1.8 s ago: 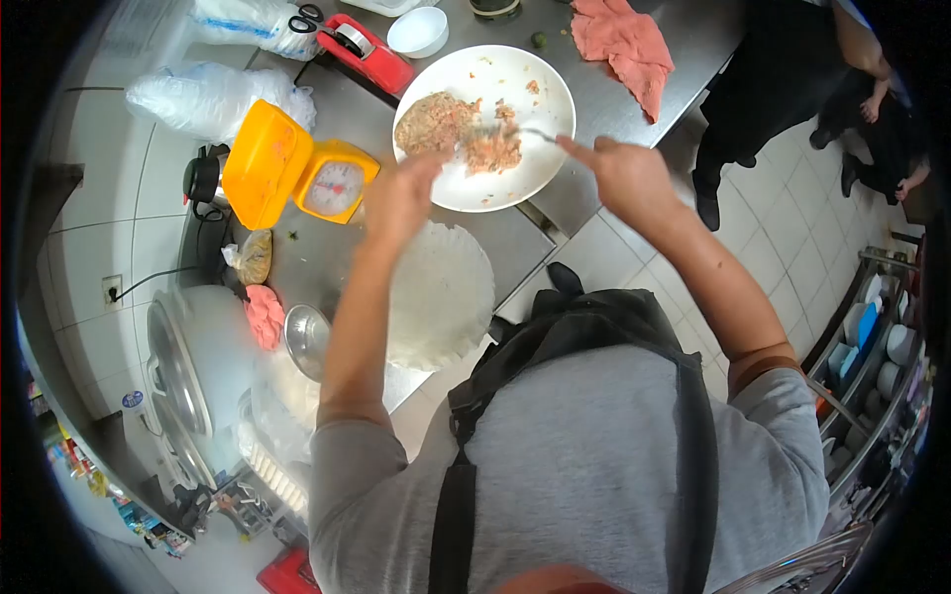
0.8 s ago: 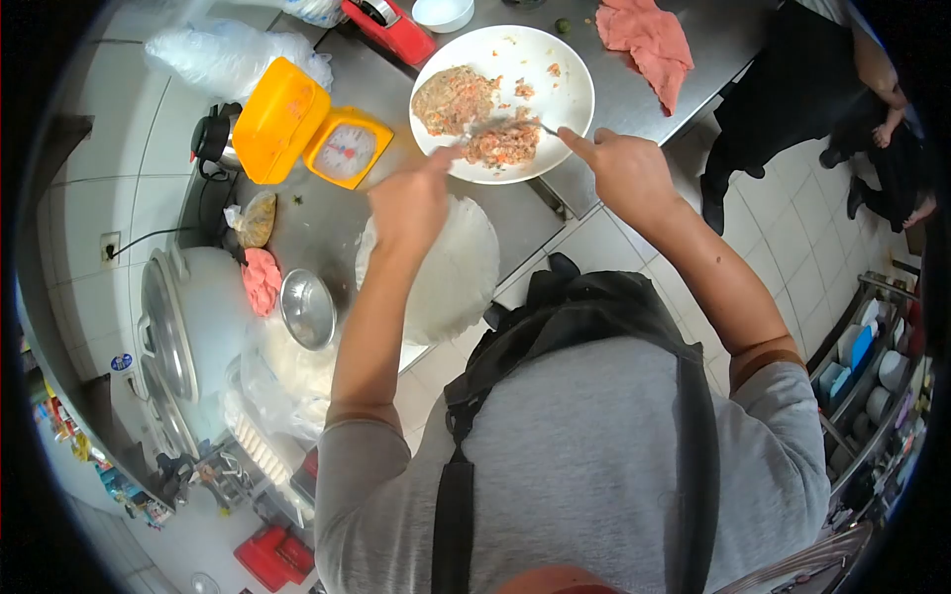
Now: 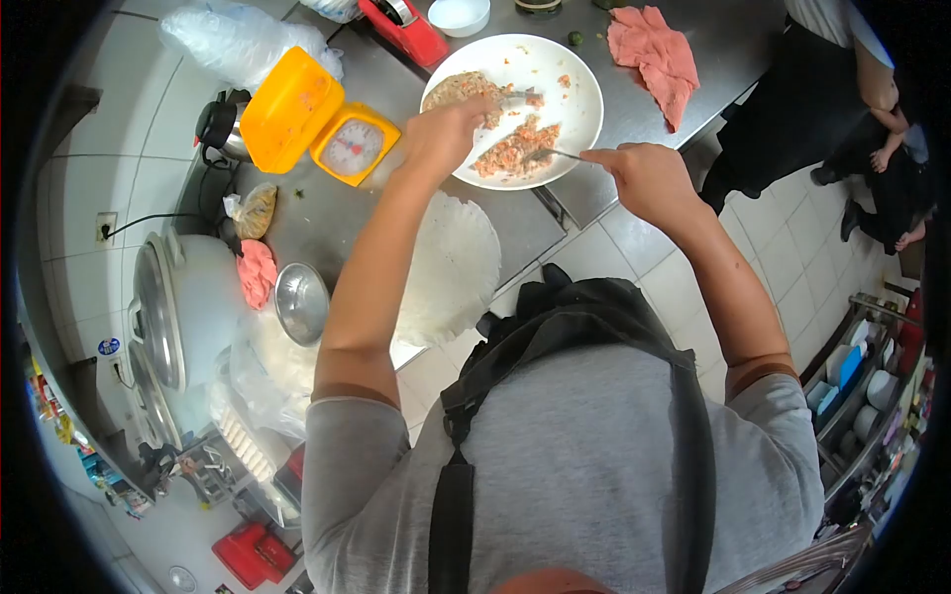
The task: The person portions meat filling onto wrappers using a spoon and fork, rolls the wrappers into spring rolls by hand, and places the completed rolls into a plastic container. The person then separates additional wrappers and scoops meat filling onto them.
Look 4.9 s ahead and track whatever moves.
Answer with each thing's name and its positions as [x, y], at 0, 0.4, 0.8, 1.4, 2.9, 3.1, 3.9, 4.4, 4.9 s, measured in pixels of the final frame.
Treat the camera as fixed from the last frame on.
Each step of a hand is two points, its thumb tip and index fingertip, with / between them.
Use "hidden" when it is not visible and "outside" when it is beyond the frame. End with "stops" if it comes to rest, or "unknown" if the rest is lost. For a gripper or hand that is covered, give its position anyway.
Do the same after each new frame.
metal spoon: [502, 98] [495, 145] [485, 155] [474, 153] [431, 153] [310, 135] [380, 118] [460, 181] [462, 193]
metal fork: [568, 154] [575, 146] [580, 138] [589, 134] [581, 103] [563, 133] [552, 129] [553, 120] [551, 109]
portion of meat filling: [516, 150] [514, 159] [514, 157] [511, 164] [467, 112] [340, 78] [296, 111] stops
left hand: [480, 118]/[490, 109] [461, 165]/[481, 158] [456, 176]/[478, 166] [443, 172]/[459, 161] [418, 165]/[427, 155] [293, 149]/[303, 138] [360, 187]/[363, 149] [458, 207]/[448, 187] [453, 222]/[452, 204]
right hand: [622, 175]/[586, 158] [632, 168]/[592, 147] [638, 154]/[598, 134] [650, 161]/[605, 135] [631, 129]/[618, 115] [594, 133]/[592, 126] [591, 133]/[584, 119] [590, 127]/[580, 117] [595, 120]/[586, 112]

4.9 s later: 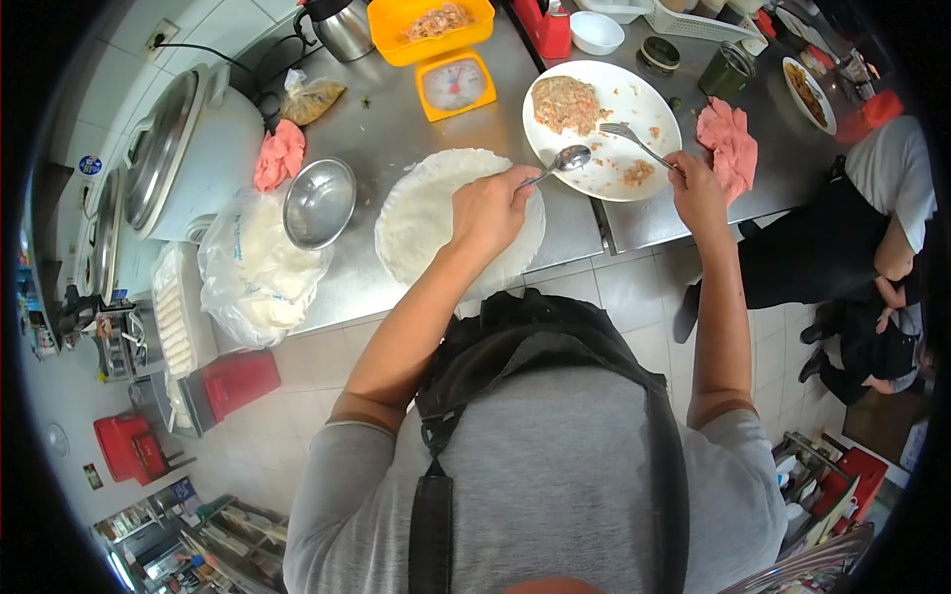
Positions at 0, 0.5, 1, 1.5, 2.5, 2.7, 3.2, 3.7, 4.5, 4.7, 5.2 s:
metal spoon: [548, 171] [555, 181] [544, 189] [608, 144] [584, 173] [536, 112] [401, 7] [393, 6] [397, 15] [369, 12] [401, 34]
metal fork: [642, 146] [657, 156] [679, 173] [692, 187] [683, 174] [725, 163] [745, 183] [740, 181] [533, 4] outside outside
left hand: [527, 191]/[533, 175] [527, 203]/[537, 188] [521, 206]/[527, 189] [582, 158]/[599, 148] [567, 173]/[576, 172] [521, 115]/[530, 109] [381, 31]/[390, 14] [371, 35]/[378, 16] [382, 22]/[392, 11] [366, 26]/[375, 15] [400, 38]/[402, 39]
right hand: [672, 172]/[668, 162] [685, 185]/[681, 169] [703, 198]/[700, 181] [726, 208]/[718, 198] [714, 201]/[708, 183] [745, 202]/[742, 184] [761, 223]/[760, 206] [753, 214]/[752, 197] [589, 13]/[574, 1] outside outside

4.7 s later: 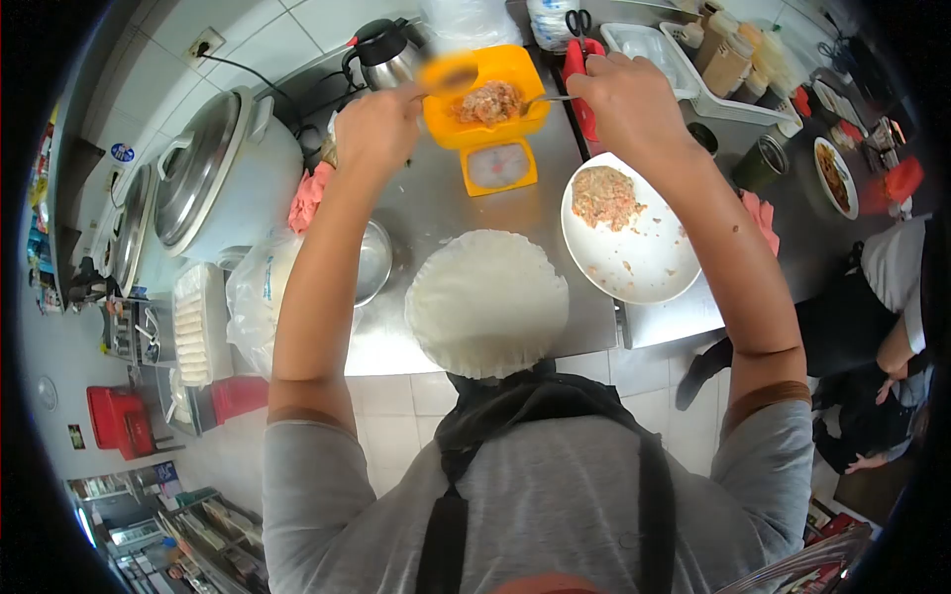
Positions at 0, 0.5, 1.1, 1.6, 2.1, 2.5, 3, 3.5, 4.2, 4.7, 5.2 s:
metal spoon: [423, 88] [453, 112] [412, 149] [449, 309] [449, 341] [439, 315] [470, 327] [439, 340] [438, 339] [466, 329] [463, 322]
metal fork: [554, 98] [548, 91] [561, 127] [541, 316] [530, 323] [517, 345] [536, 336] [532, 344] [512, 342] [530, 350] [559, 349]
portion of meat filling: [489, 104] [495, 100] [459, 127] [482, 314] [484, 320] [483, 318] [491, 320] [485, 326] [479, 324] [482, 323] [492, 326]
left hand: [420, 104]/[430, 91] [452, 118]/[453, 116] [391, 163]/[398, 158] [426, 333]/[438, 317] [419, 365]/[434, 349] [415, 341]/[428, 322] [449, 341]/[464, 329] [414, 363]/[428, 349] [416, 363]/[428, 347] [443, 351]/[455, 338] [433, 341]/[450, 326]
right hand: [603, 103]/[583, 92] [595, 89]/[574, 83] [620, 141]/[593, 125] [584, 328]/[566, 320] [576, 343]/[555, 332] [560, 359]/[540, 350] [570, 348]/[557, 344] [572, 358]/[558, 351] [537, 353]/[525, 346] [558, 364]/[549, 356] [590, 362]/[582, 351]

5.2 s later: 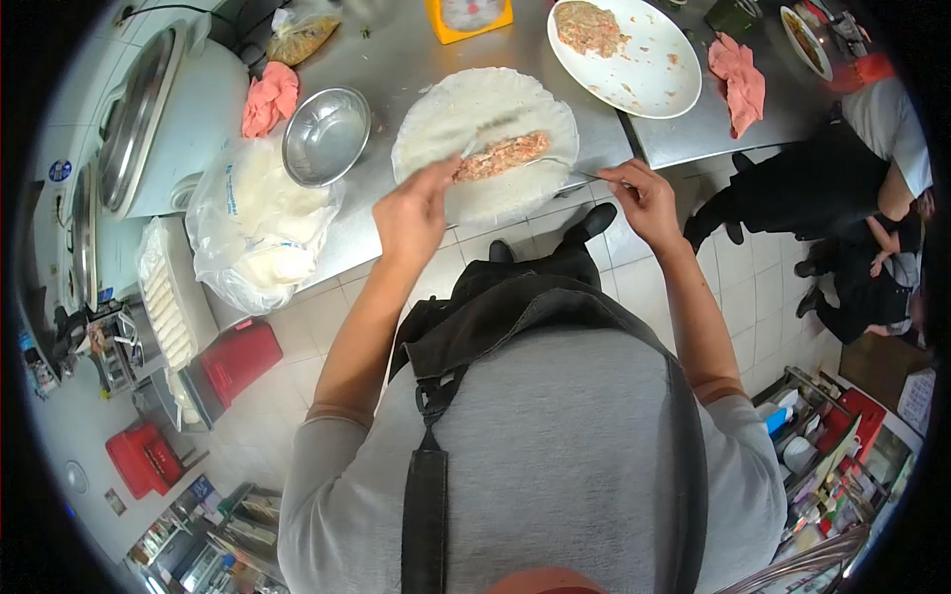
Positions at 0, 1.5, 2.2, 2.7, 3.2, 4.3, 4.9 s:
metal spoon: [470, 150] [508, 164] [513, 163] [541, 145] [518, 154] [466, 173] [428, 189]
metal fork: [580, 172] [595, 165] [593, 164] [593, 174] [596, 162] [551, 174] [534, 180]
left hand: [437, 182]/[455, 157] [476, 191]/[495, 173] [479, 192]/[501, 171] [495, 172]/[534, 154] [489, 183]/[502, 163] [437, 203]/[454, 182] [398, 222]/[421, 199]
right hand: [616, 181]/[605, 170] [629, 187]/[621, 174] [625, 181]/[617, 167] [627, 189]/[617, 176] [625, 179]/[618, 165] [583, 192]/[573, 180] [564, 195]/[554, 184]

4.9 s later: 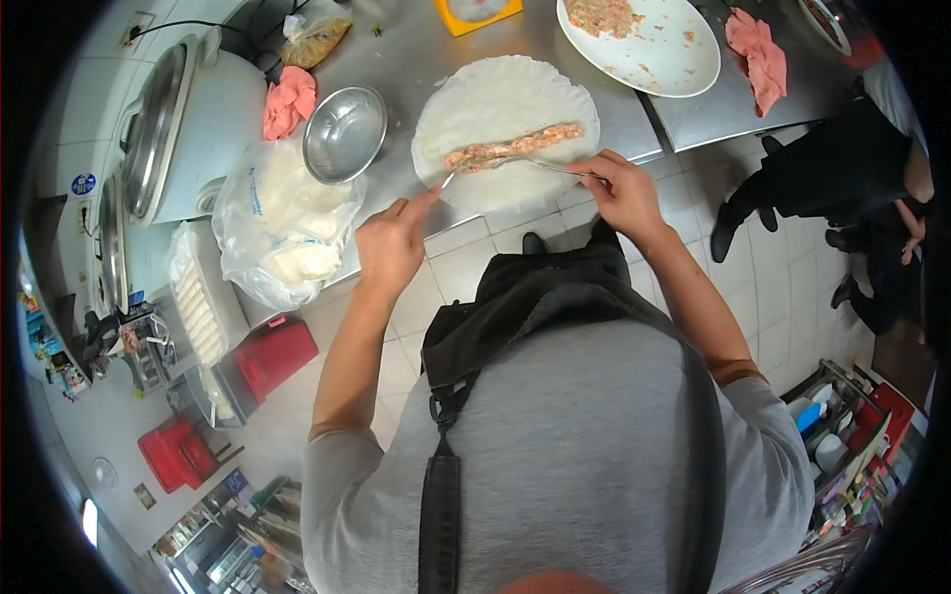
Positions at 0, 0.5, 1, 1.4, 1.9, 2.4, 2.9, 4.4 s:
metal spoon: [447, 180] [444, 165] [405, 172] [426, 184] [446, 182] [427, 194] [406, 179] [464, 171]
metal fork: [554, 166] [540, 173] [530, 167] [527, 167] [519, 167] [514, 170] [519, 182] [539, 162]
left hand: [419, 214]/[440, 190] [418, 206]/[433, 180] [393, 221]/[397, 196] [408, 224]/[416, 199] [422, 216]/[437, 191] [406, 228]/[414, 211] [390, 213]/[395, 194] [445, 206]/[457, 184]
right hand: [586, 181]/[575, 170] [579, 186]/[567, 176] [572, 181]/[558, 171] [564, 176]/[549, 165] [556, 179]/[543, 169] [551, 183]/[538, 174] [555, 193]/[540, 184] [579, 175]/[566, 163]

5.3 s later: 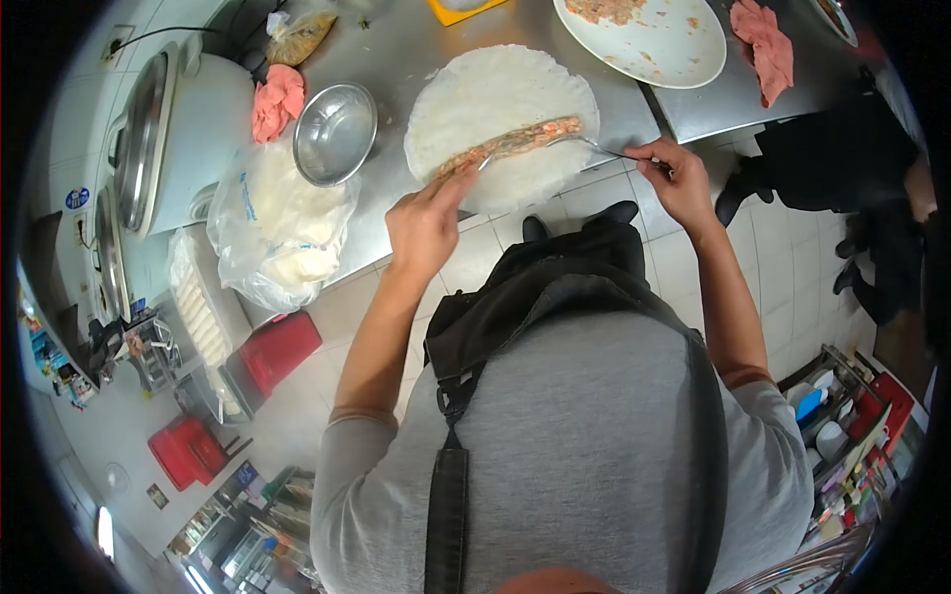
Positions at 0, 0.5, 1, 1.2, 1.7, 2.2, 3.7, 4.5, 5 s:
metal spoon: [483, 163] [446, 189] [439, 178] [464, 171] [407, 204] [418, 183] [414, 202] [428, 185] [484, 165]
metal fork: [599, 147] [541, 163] [526, 165] [543, 157] [525, 178] [488, 179] [504, 177] [512, 171] [557, 155]
left hand: [453, 193]/[470, 169] [421, 225]/[433, 204] [428, 212]/[439, 190] [438, 200]/[454, 181] [377, 241]/[396, 218] [407, 214]/[408, 194] [390, 236]/[400, 215] [411, 215]/[417, 196] [460, 196]/[469, 177]
right hand: [640, 165]/[629, 151] [580, 175]/[568, 163] [565, 179]/[554, 168] [580, 170]/[567, 158] [565, 188]/[554, 178] [527, 186]/[512, 179] [546, 188]/[532, 178] [550, 179]/[536, 171] [601, 170]/[588, 158]

